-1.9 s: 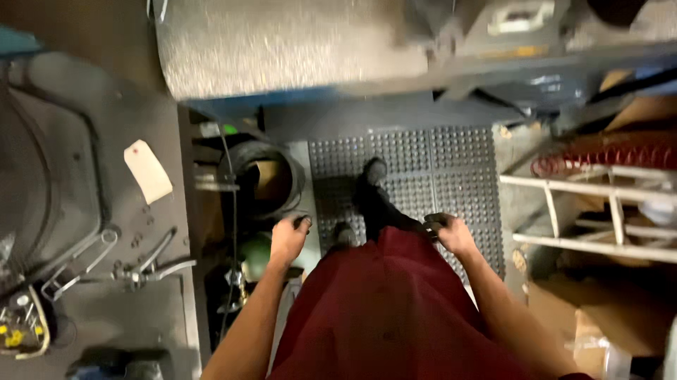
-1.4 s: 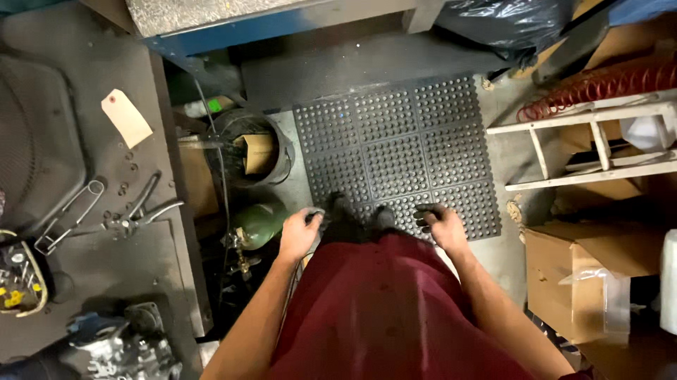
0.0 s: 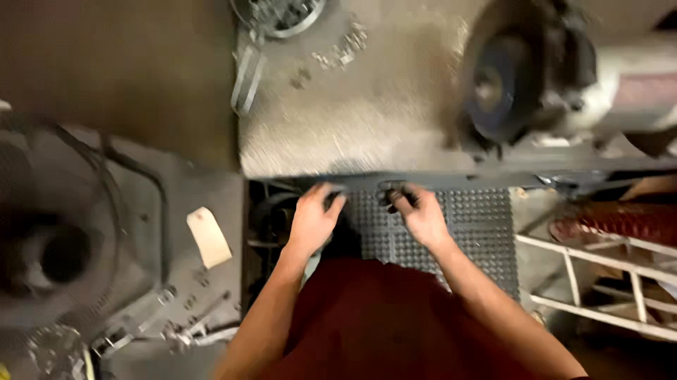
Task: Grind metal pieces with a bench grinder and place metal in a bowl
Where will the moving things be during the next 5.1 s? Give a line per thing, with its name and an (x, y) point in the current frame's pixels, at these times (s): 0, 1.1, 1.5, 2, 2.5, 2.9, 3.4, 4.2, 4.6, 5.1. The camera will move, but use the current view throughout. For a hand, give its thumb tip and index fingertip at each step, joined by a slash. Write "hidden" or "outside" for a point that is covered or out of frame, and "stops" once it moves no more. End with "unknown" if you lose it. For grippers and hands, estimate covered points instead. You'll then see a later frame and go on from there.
small metal bolt: hidden (353, 31) (375, 53) (477, 119) (484, 116) (487, 118) (495, 115) (498, 112) (500, 111) (496, 117)
left hand: (346, 196)/(341, 191) (314, 83)/(315, 80) (373, 54)/(372, 41) (473, 119)/(472, 117) (475, 122)/(472, 126) (479, 122)/(477, 126) (490, 120)/(487, 125) stops
right hand: (389, 195)/(384, 202) (349, 40)/(358, 29) (373, 61)/(390, 63) (479, 126)/(479, 131) (496, 113)/(488, 123) (503, 113)/(491, 127) (509, 110)/(499, 123) (514, 100)/(497, 114) (517, 96)/(501, 110) (515, 115)/(500, 126)

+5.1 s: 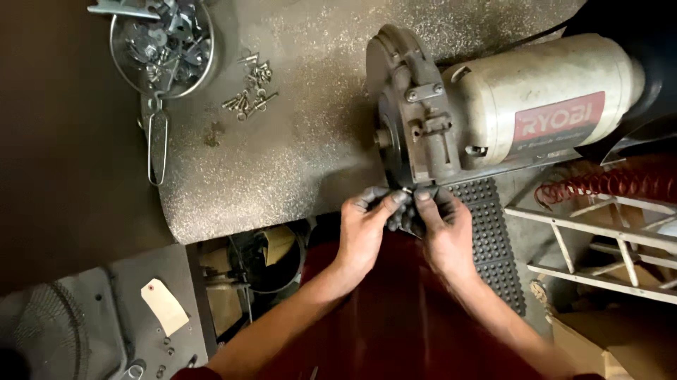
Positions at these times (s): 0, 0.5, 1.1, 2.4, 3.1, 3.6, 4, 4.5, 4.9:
right hand: (425, 189)/(414, 200) (412, 188)/(407, 196) (421, 188)/(414, 195) (413, 202)/(420, 199) (417, 187)/(413, 198) (421, 184)/(414, 200) (421, 178)/(413, 203) (420, 186)/(413, 200) (426, 189)/(417, 203)

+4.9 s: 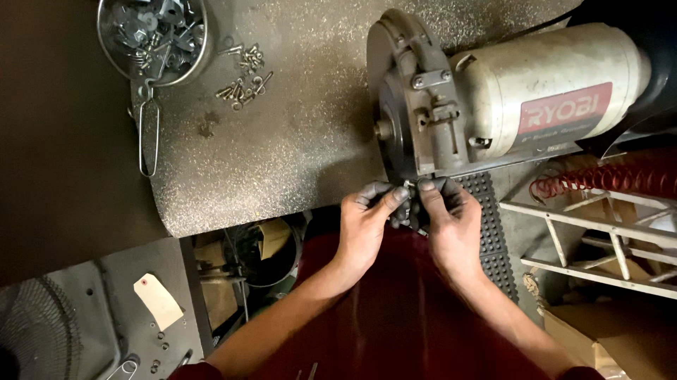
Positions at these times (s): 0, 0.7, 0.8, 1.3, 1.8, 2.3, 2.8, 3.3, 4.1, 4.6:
small metal bolt: (408, 185) (410, 182) (409, 181) (407, 183) (409, 184) (411, 185) (406, 183) (408, 183) (321, 67) (300, 68)
left hand: (409, 187)/(408, 193) (409, 185)/(407, 190) (408, 182)/(405, 186) (405, 187)/(403, 190) (409, 187)/(408, 192) (408, 189)/(406, 185) (404, 186)/(401, 185) (411, 180)/(404, 180) (347, 159)/(341, 158) (305, 79)/(291, 63)
right hand: (427, 183)/(418, 198) (429, 182)/(418, 198) (426, 179)/(413, 197) (423, 180)/(412, 197) (421, 181)/(409, 197) (418, 192)/(411, 197) (415, 186)/(407, 195) (419, 188)/(407, 195) (382, 210)/(376, 218) (373, 208)/(370, 218)

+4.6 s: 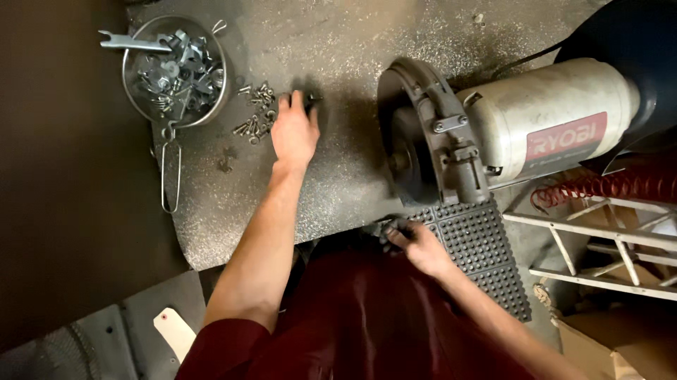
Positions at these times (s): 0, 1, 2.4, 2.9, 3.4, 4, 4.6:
small metal bolt: (311, 101) (207, 193) (204, 200) (298, 182) (410, 220) (417, 213) (419, 212)
small metal washer: hidden (246, 185) hidden (270, 116) stops
left hand: (315, 111)/(301, 96) (228, 188)/(237, 189) (219, 198)/(219, 193) (310, 187)/(310, 176) (413, 223)/(409, 218) (423, 212)/(419, 212) (425, 212)/(422, 212)
right hand: (389, 230)/(386, 239) (217, 202)/(218, 174) (284, 132)/(277, 107) (308, 184)/(317, 190) (417, 231)/(426, 235) (431, 224)/(434, 229) (434, 218)/(429, 239)

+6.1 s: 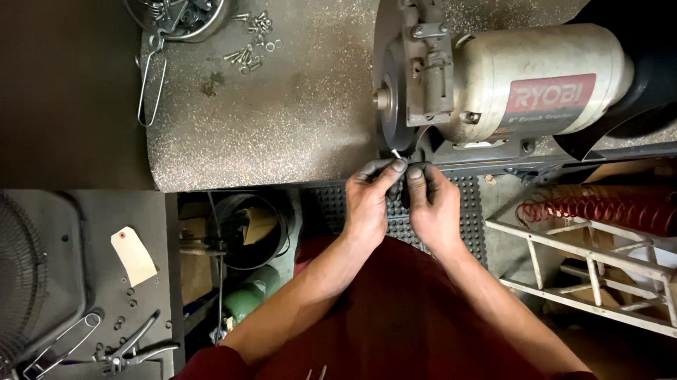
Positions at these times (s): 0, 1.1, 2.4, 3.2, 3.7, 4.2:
small metal bolt: (397, 155) (401, 155) (391, 152) (368, 160) (215, 101) hidden
left hand: (407, 162)/(403, 159) (400, 161)/(399, 165) (400, 160)/(398, 156) (371, 170)/(366, 163) (228, 113)/(226, 107) outside
right hand: (419, 166)/(409, 188) (413, 169)/(399, 188) (403, 163)/(397, 169) (359, 177)/(371, 181) (244, 129)/(263, 148) (243, 106)/(260, 121)

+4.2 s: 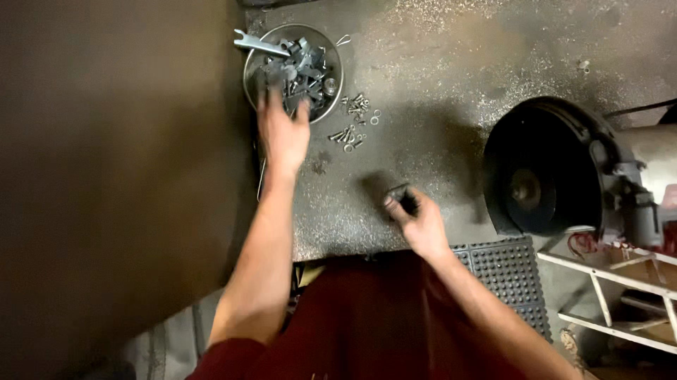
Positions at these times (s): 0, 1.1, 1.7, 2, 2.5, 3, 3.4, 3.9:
pile of small bolts and washers: (353, 122) (358, 141) (360, 129) (366, 133) (373, 127) (368, 132) stops
left hand: (306, 98)/(283, 76) (342, 161)/(342, 150) (355, 136)/(348, 118) (354, 138)/(360, 126) (363, 131)/(367, 117) (355, 151)/(352, 140) (348, 160)/(345, 145) (385, 172)/(385, 164)
right hand: (380, 196)/(391, 206) (372, 141)/(375, 135) (368, 131)/(367, 128) (380, 129)/(381, 118) (383, 137)/(386, 128) (390, 157)/(388, 134) (385, 168)/(393, 161) (403, 185)/(410, 185)

